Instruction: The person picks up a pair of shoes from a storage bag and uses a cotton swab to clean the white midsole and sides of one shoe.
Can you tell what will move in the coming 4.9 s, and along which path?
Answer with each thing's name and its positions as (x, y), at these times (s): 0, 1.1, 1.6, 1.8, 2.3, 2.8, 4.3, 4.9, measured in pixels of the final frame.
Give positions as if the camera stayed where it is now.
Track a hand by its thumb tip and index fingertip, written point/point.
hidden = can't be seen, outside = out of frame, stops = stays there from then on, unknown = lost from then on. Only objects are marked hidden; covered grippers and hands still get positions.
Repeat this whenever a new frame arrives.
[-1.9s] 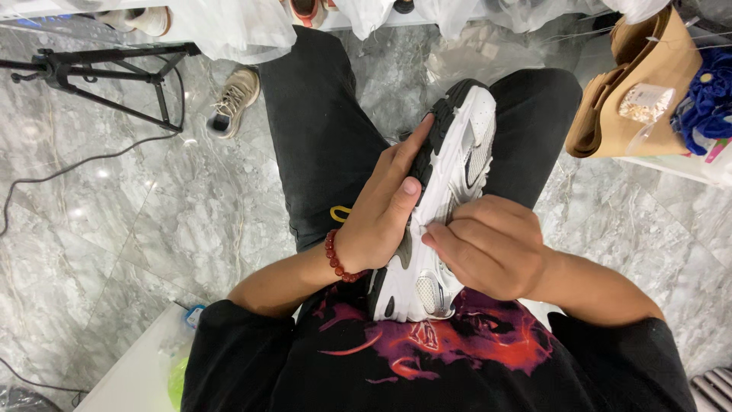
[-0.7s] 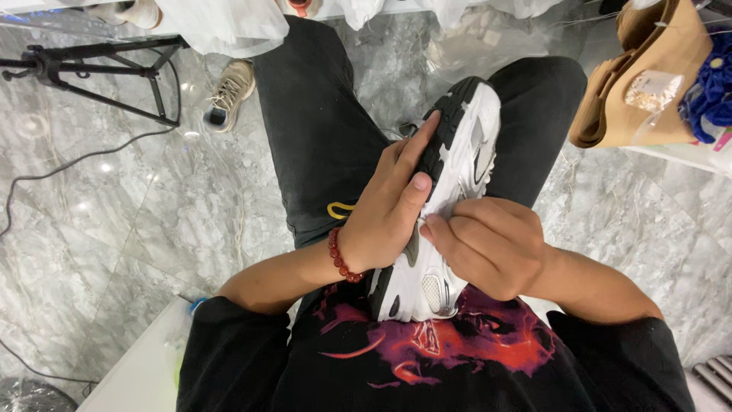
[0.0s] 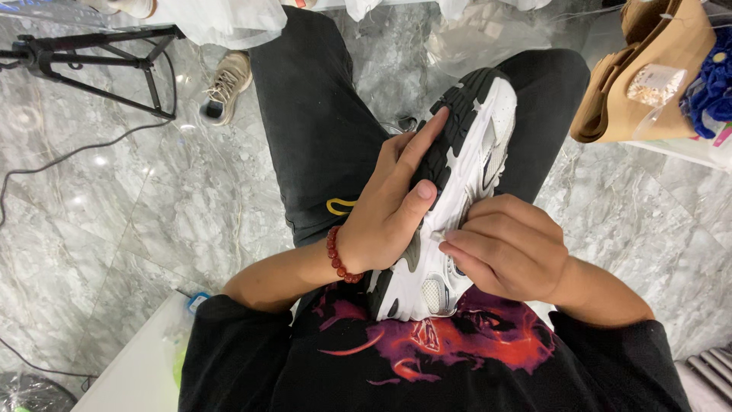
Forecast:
cotton swab: (439, 237) (430, 230) (430, 226) (434, 239) (430, 241) (425, 251) (427, 277) (432, 252)
left hand: (428, 187)/(432, 118) (424, 197)/(432, 122) (426, 197)/(435, 125) (421, 196)/(429, 124) (436, 209)/(429, 123) (432, 197)/(425, 121) (440, 194)/(422, 119) (430, 186)/(424, 117)
right hand: (438, 239)/(450, 229) (425, 242)/(440, 229) (430, 239)/(440, 227) (429, 246)/(441, 235) (426, 251)/(441, 237) (427, 258)/(436, 242) (431, 282)/(436, 268) (435, 261)/(442, 249)

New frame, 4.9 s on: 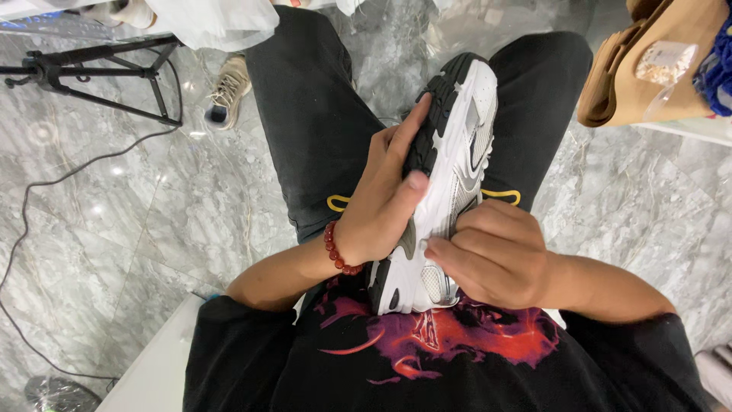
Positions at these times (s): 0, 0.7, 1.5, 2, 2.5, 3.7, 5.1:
white and silver New Balance sneaker: (439, 185) (433, 188) (431, 190) (427, 168) (426, 171) (426, 187) (426, 197)
cotton swab: (424, 245) (442, 226) (440, 229) (446, 237) (438, 248) (435, 237) (432, 226)
left hand: (417, 178)/(411, 109) (440, 176)/(394, 89) (437, 180)/(395, 98) (440, 186)/(385, 89) (439, 187)/(380, 90) (432, 183)/(372, 96) (433, 185)/(378, 96)
right hand: (428, 253)/(433, 242) (445, 233)/(448, 224) (445, 233)/(451, 227) (449, 243)/(458, 234) (441, 239)/(460, 246) (437, 240)/(461, 250) (439, 224)/(446, 225)

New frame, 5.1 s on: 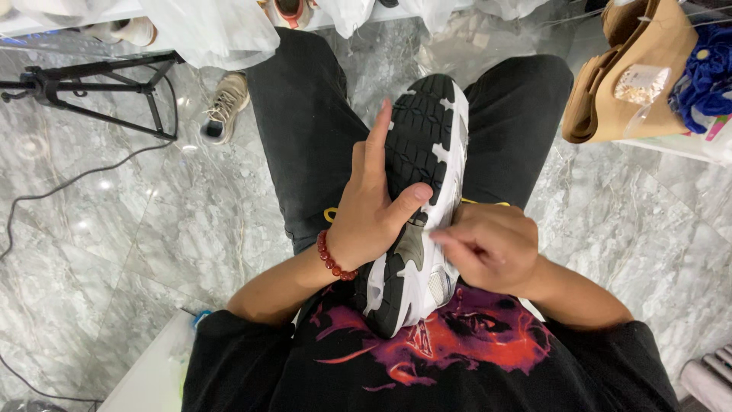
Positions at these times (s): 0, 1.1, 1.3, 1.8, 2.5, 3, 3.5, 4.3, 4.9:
white and silver New Balance sneaker: (423, 204) (452, 209) (456, 208) (458, 209) (466, 215) (456, 211) (416, 110) (327, 111) (327, 107)
cotton swab: (430, 232) (462, 233) (458, 245) (476, 209) (536, 177) (562, 181) (538, 179) (464, 232) (459, 231)
left hand: (430, 192)/(377, 107) (436, 232)/(405, 113) (441, 235)/(412, 113) (438, 249)/(413, 115) (442, 265)/(415, 116) (417, 235)/(426, 98) (385, 154)/(283, 57) (350, 211)/(302, 191) (358, 208)/(292, 144)
right hand: (436, 230)/(443, 231) (462, 229)/(477, 228) (466, 239)/(480, 238) (484, 209)/(494, 208) (519, 172)/(527, 177) (545, 176)/(554, 181) (533, 177)/(539, 176) (467, 230)/(476, 223) (466, 230)/(474, 222)

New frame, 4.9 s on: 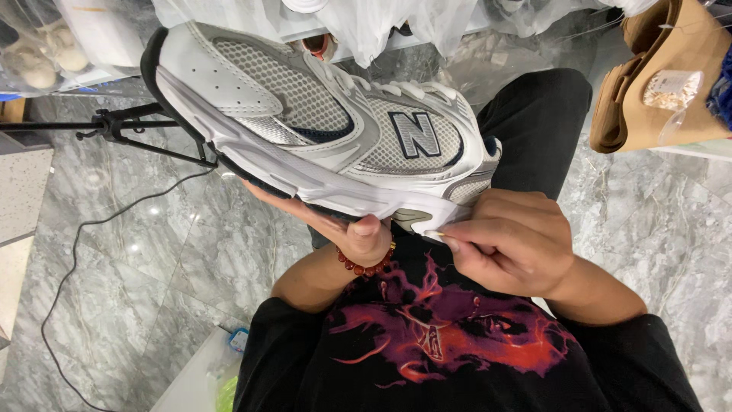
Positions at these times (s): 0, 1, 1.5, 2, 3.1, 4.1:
white and silver New Balance sneaker: (329, 137) (333, 138) (314, 172) (308, 186) (332, 151) (429, 221)
cotton swab: (439, 235) (445, 214) hidden hidden hidden (435, 28)
left hand: (359, 224)/(303, 172) (367, 211)/(238, 163) (310, 218)/(226, 166) (300, 242)/(238, 207) (318, 213)/(243, 175) (360, 236)/(368, 150)
right hand: (447, 234)/(451, 225) (456, 211)/(463, 205) (593, 17)/(592, 26) outside (585, 48)/(573, 61) (461, 20)/(454, 31)

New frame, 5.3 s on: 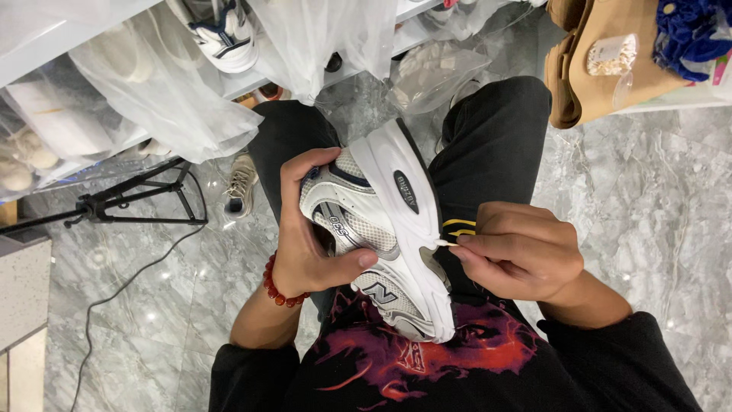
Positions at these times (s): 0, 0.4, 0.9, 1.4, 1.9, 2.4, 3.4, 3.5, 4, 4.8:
cotton swab: (451, 244) (437, 235) (446, 243) (456, 250) (451, 242) (438, 235) (432, 259) (431, 247) (432, 260) (424, 249)
left hand: (371, 253)/(332, 156) (371, 247)/(332, 154) (377, 260)/(330, 164) (389, 273)/(336, 176) (391, 263)/(340, 166) (376, 237)/(328, 153) (388, 259)/(326, 176) (389, 258)/(325, 175) (385, 256)/(323, 172) (368, 241)/(324, 158)
right hand: (452, 243)/(464, 236) (446, 237)/(456, 233) (453, 247)/(463, 238) (463, 262)/(473, 245) (459, 256)/(470, 240) (450, 241)/(455, 226) (431, 269)/(445, 257) (434, 264)/(449, 254) (436, 264)/(450, 258) (430, 251)/(440, 248)

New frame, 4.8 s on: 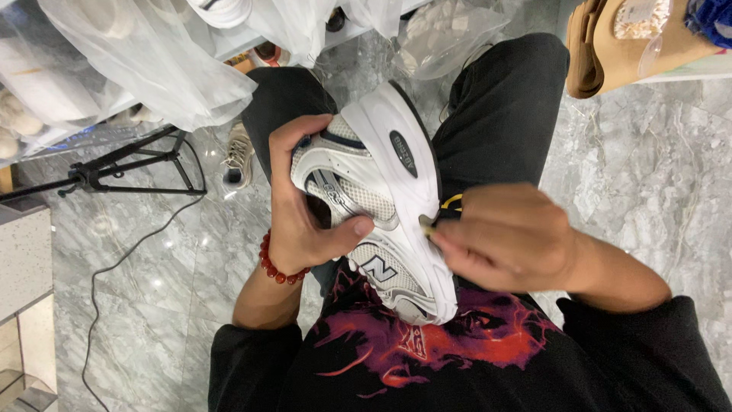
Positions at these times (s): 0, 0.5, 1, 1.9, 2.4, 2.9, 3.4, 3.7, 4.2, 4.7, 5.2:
white and silver New Balance sneaker: (380, 204) (375, 201) (365, 198) (370, 203) (369, 203) (369, 203) (370, 206) stops
cotton swab: (429, 229) (436, 230) (430, 241) (418, 240) (417, 236) (419, 239) (423, 245) (426, 245) (420, 238) (422, 221) (427, 224)
left hand: (369, 219)/(321, 128) (361, 205)/(320, 120) (350, 216)/(303, 124) (351, 210)/(314, 121) (349, 211)/(315, 122) (349, 212)/(315, 123) (349, 216)/(310, 125) (352, 220)/(312, 127) (355, 221)/(316, 129) (364, 229)/(314, 138) (365, 236)/(306, 143)
right hand: (435, 231)/(447, 228) (443, 232)/(463, 232) (444, 243)/(449, 236) (428, 239)/(430, 232) (428, 236)/(434, 232) (426, 239)/(438, 238) (427, 239)/(440, 241) (428, 244)/(440, 245) (425, 240)/(439, 240) (426, 232)/(438, 229) (434, 229)/(444, 224)

